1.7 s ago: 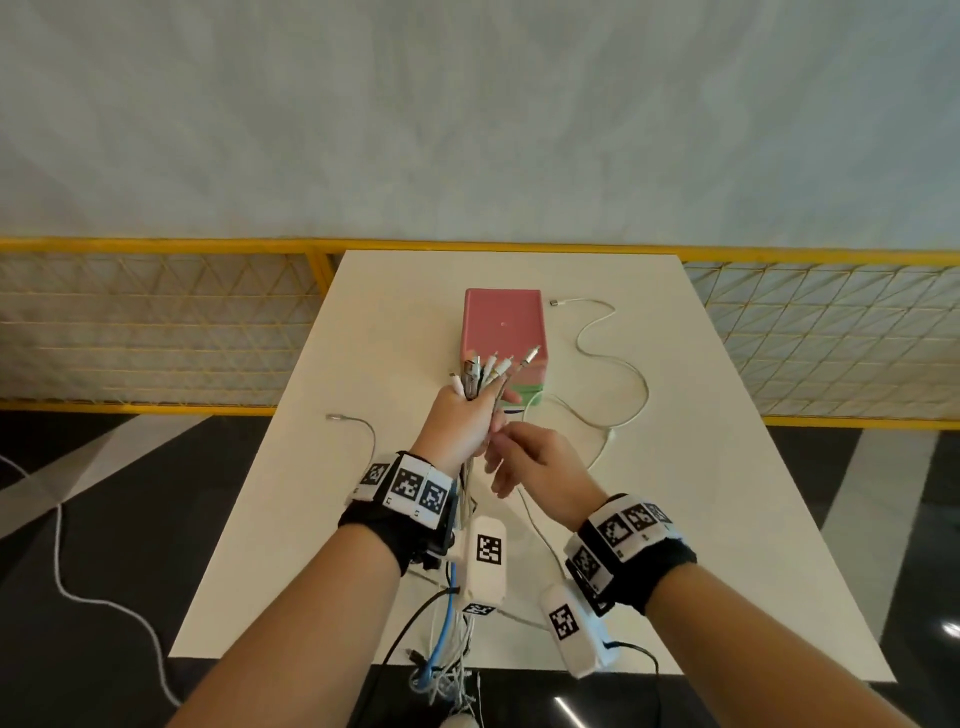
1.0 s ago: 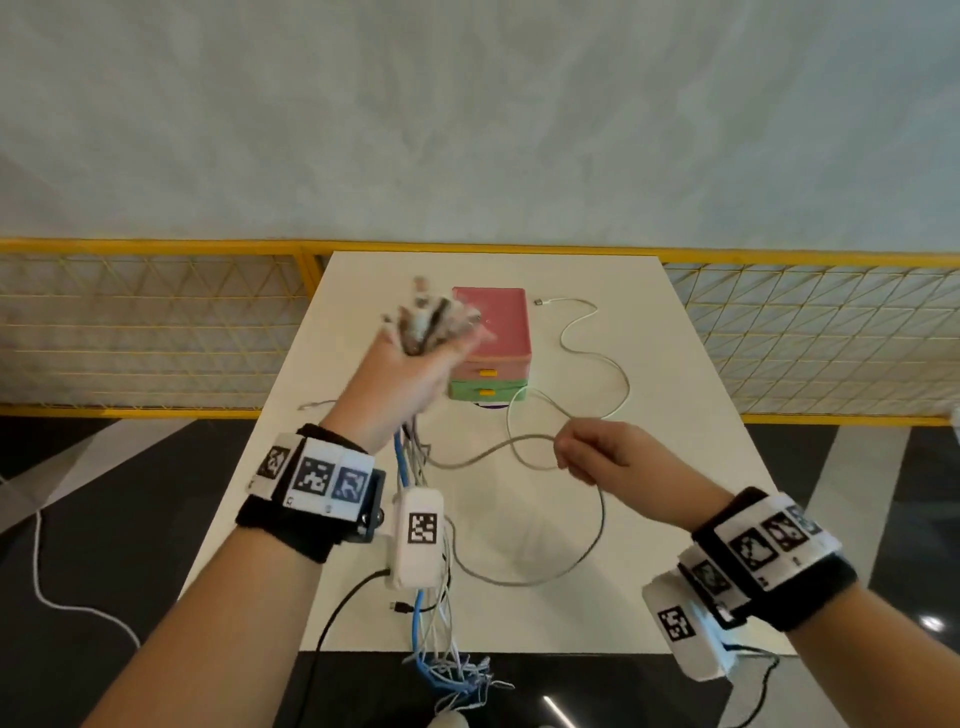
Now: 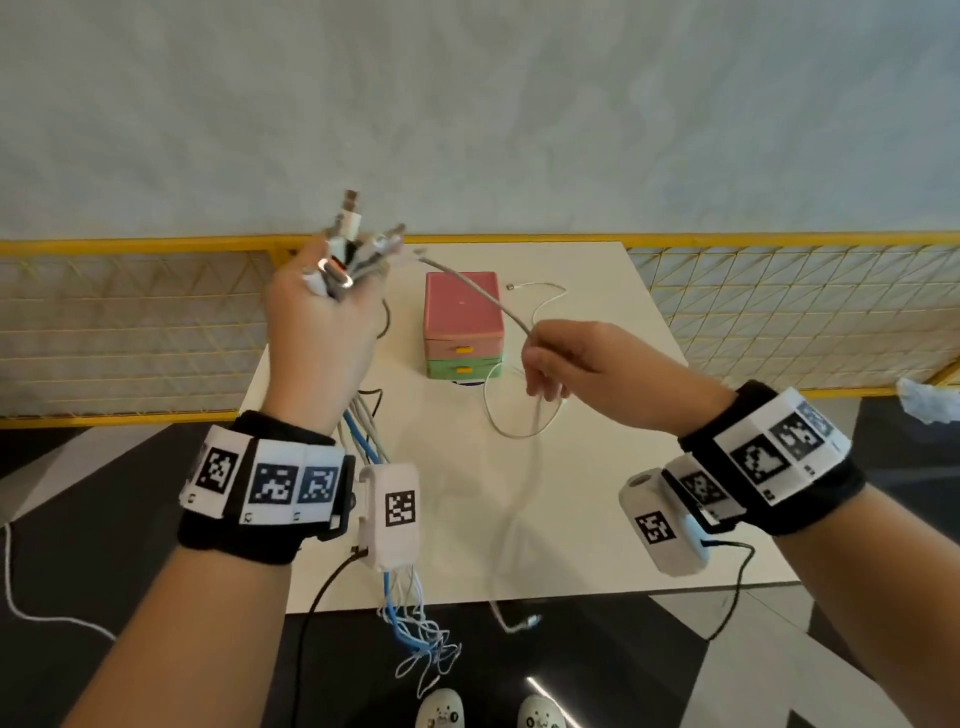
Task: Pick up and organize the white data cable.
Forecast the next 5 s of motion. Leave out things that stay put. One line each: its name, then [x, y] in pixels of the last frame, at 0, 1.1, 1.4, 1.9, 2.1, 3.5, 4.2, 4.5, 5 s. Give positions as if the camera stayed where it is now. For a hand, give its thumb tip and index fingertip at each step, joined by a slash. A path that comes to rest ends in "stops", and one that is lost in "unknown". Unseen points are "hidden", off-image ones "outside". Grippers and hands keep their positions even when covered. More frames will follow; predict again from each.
bundle of data cables: [357, 423] [520, 465] [539, 453] [551, 456] [545, 450] [517, 462] [520, 477] [524, 478] [480, 427]
left hand: [390, 244]/[390, 245] [563, 355]/[554, 324] [583, 356]/[594, 307] [583, 285]/[571, 333] [603, 329]/[563, 349] [518, 391]/[508, 384] [521, 362]/[515, 365] [525, 350]/[495, 320] [473, 318]/[481, 356]
right hand: [531, 352]/[535, 377] [478, 425]/[502, 437] [496, 417]/[532, 435] [506, 393]/[540, 410] [519, 392]/[536, 391] [469, 429]/[507, 410] [458, 425]/[506, 430] [478, 401]/[509, 433] [459, 472]/[485, 451]

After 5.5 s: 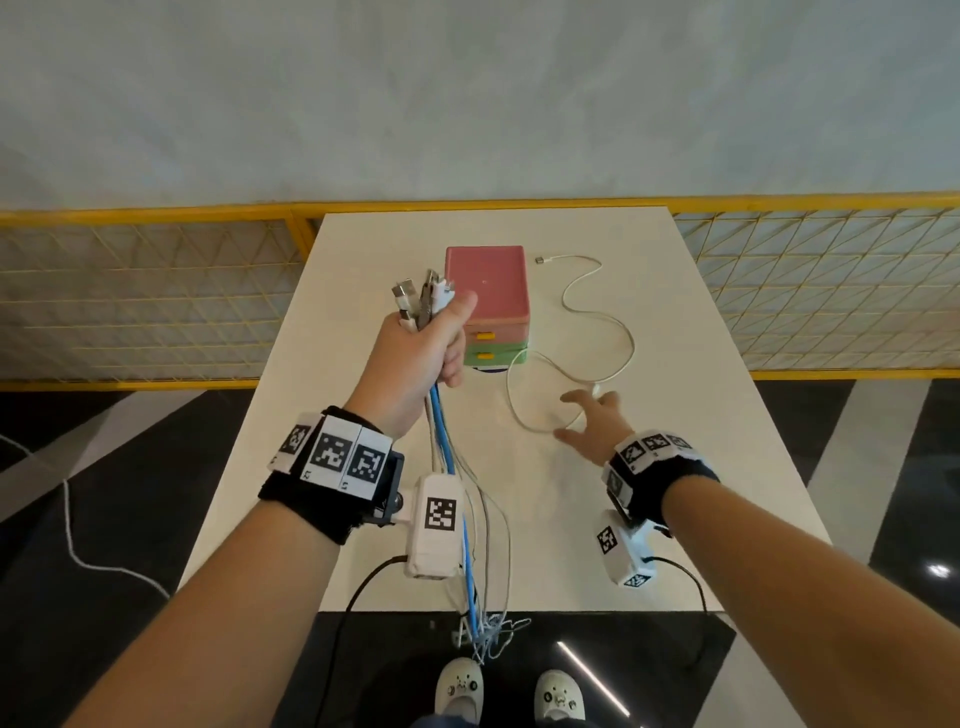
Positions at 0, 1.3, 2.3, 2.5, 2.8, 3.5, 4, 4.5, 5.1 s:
bundle of data cables: [441, 428] [484, 439] [424, 492] [377, 485] [451, 492] [405, 468] [461, 499] [549, 481] [578, 497]
white data cable: [607, 330] [553, 381] [638, 384] [689, 352] [670, 408] [594, 457] [639, 551] hidden hidden
left hand: [469, 293]/[446, 338] [497, 297]/[508, 352] [540, 411]/[541, 425] [442, 345]/[437, 341] [586, 371]/[593, 378] [509, 294]/[506, 311] [580, 354]/[537, 413] [627, 345]/[618, 258] [613, 294]/[595, 365]
right hand: [551, 434]/[561, 400] [534, 412]/[536, 454] [646, 364]/[662, 391] [714, 343]/[725, 380] [614, 337]/[614, 369] [595, 499]/[586, 525] [597, 483]/[651, 465] [477, 418]/[510, 443] [535, 403]/[567, 430]

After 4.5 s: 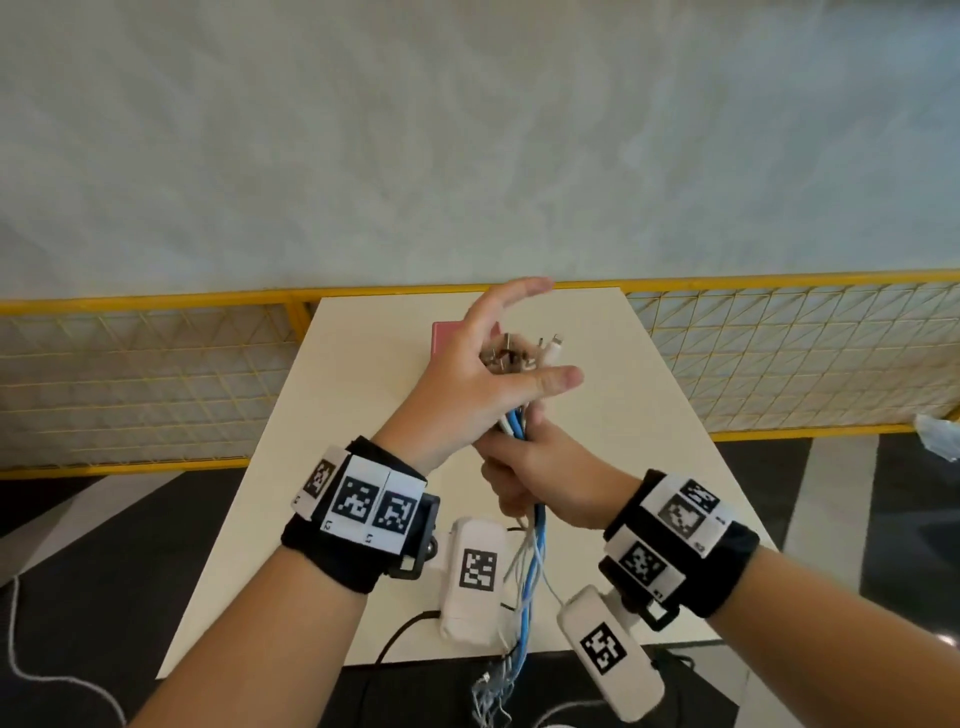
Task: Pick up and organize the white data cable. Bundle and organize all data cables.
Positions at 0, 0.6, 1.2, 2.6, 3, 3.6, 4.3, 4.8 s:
bundle of data cables: [525, 480] [549, 496] [537, 500] [586, 503] [553, 442] [563, 483] [556, 476] [523, 402]
left hand: [573, 372]/[563, 314] [563, 340]/[555, 392] [571, 367]/[526, 397] [558, 389]/[561, 414] [442, 331]/[453, 315] [536, 379]/[535, 406] [554, 394]/[556, 398] [482, 314]/[451, 383]
right hand: [468, 440]/[494, 452] [512, 429]/[538, 443] [480, 466]/[497, 454] [517, 430]/[528, 457] [528, 421]/[545, 455] [506, 424]/[510, 451] [524, 433]/[529, 439] [517, 408]/[520, 420]

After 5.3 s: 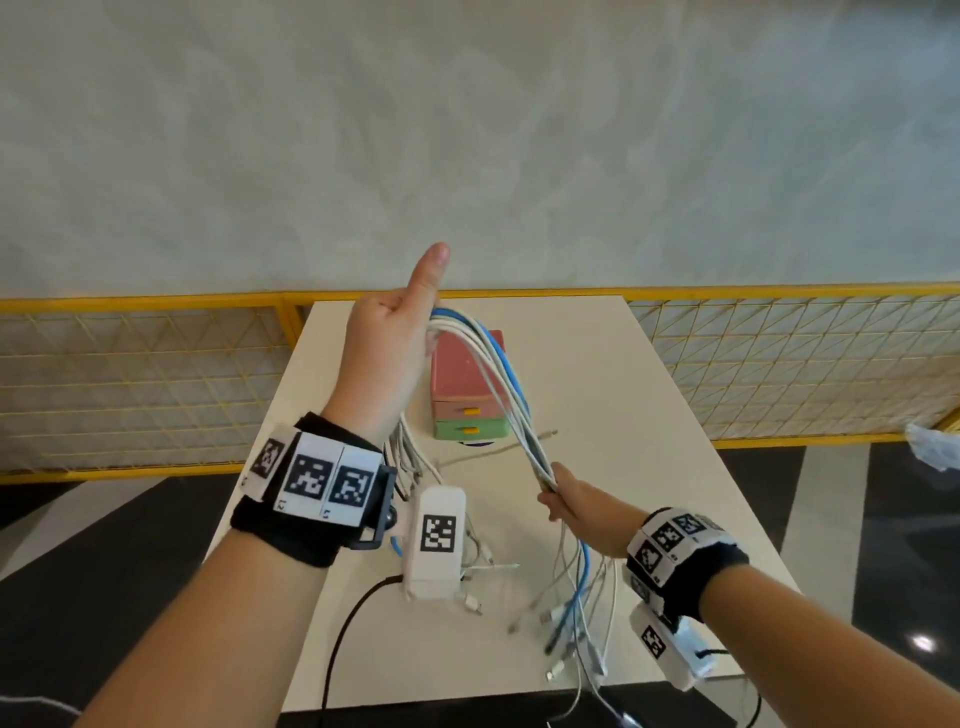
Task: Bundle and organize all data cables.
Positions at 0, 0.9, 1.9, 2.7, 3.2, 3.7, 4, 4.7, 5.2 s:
bundle of data cables: [487, 360] [492, 369] [552, 443] [560, 448] [561, 441] [554, 466] [549, 468] [556, 476] [561, 478]
left hand: [435, 245]/[411, 327] [437, 302]/[447, 371] [523, 429]/[504, 454] [512, 422]/[496, 438] [502, 423]/[509, 405] [541, 435]/[533, 439] [519, 446]/[527, 435] [565, 366]/[562, 388] [586, 385]/[553, 401]
right hand: [538, 498]/[550, 499] [609, 386]/[579, 357] [576, 436]/[585, 382] [569, 441]/[559, 403] [610, 415]/[594, 413] [543, 425]/[546, 425] [541, 437]/[524, 432] [517, 409]/[514, 419] [517, 428]/[526, 413]

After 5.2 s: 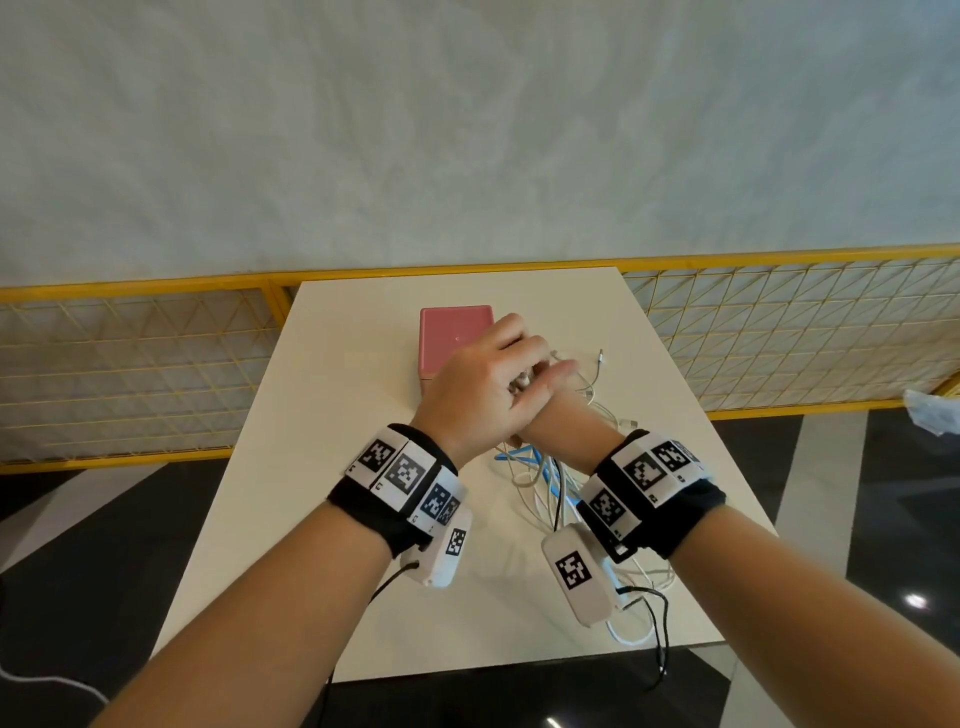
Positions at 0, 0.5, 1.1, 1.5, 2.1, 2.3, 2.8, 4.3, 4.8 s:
bundle of data cables: [543, 453] [536, 438] [548, 427] [519, 404] [511, 400] [505, 401] [478, 386] [485, 394] [474, 404]
left hand: [567, 357]/[535, 375] [498, 325]/[479, 302] [510, 373]/[492, 392] [502, 314]/[525, 331] [527, 325]/[509, 348] [539, 332]/[534, 342] [448, 285]/[468, 341] [517, 355]/[485, 400] [514, 362]/[505, 357]
right hand: [499, 404]/[506, 387] [503, 411]/[543, 435] [544, 387]/[556, 411] [510, 363]/[511, 390] [486, 408]/[484, 374] [490, 395]/[479, 389] [493, 418]/[483, 393] [508, 363]/[507, 379] [490, 429]/[474, 315]

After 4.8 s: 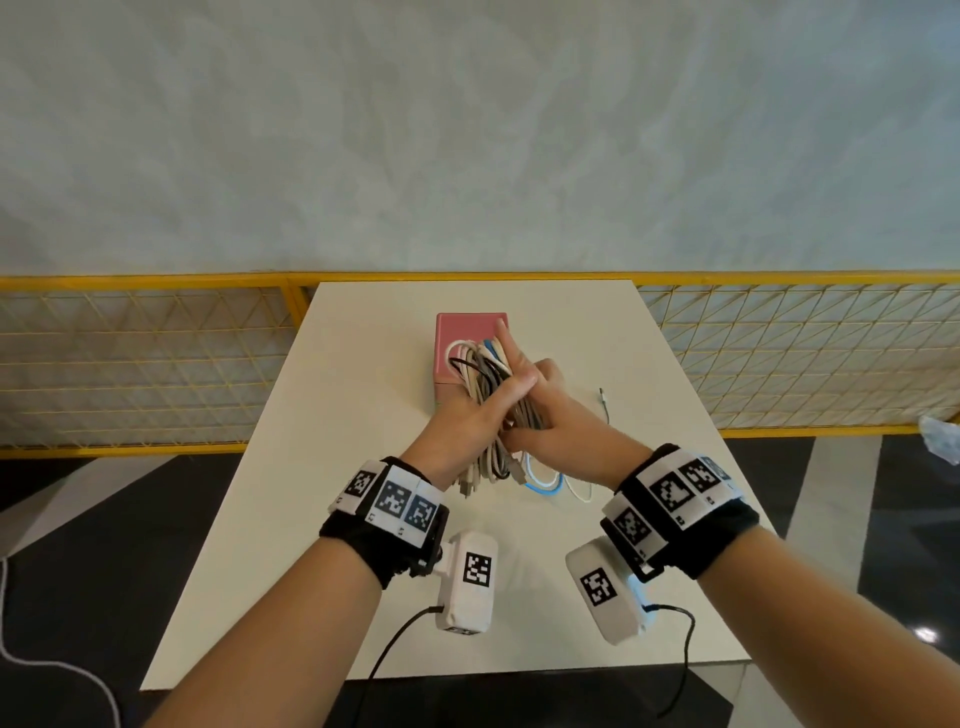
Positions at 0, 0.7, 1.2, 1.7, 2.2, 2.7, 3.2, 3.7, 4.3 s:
bundle of data cables: [492, 408] [467, 375] [447, 356] [415, 325] [477, 392] [475, 390] [462, 385] [466, 396] [443, 359]
left hand: [534, 368]/[523, 364] [506, 340]/[503, 346] [484, 313]/[475, 336] [483, 284]/[436, 312] [531, 384]/[504, 395] [501, 396]/[501, 396] [500, 371]/[474, 398] [506, 380]/[498, 376] [473, 331]/[465, 329]
right hand: [507, 434]/[497, 321] [488, 437]/[496, 313] [487, 409]/[485, 405] [498, 425]/[490, 438] [515, 353]/[519, 363] [507, 366]/[502, 362] [515, 340]/[507, 365] [495, 353]/[458, 349] [498, 436]/[499, 349]

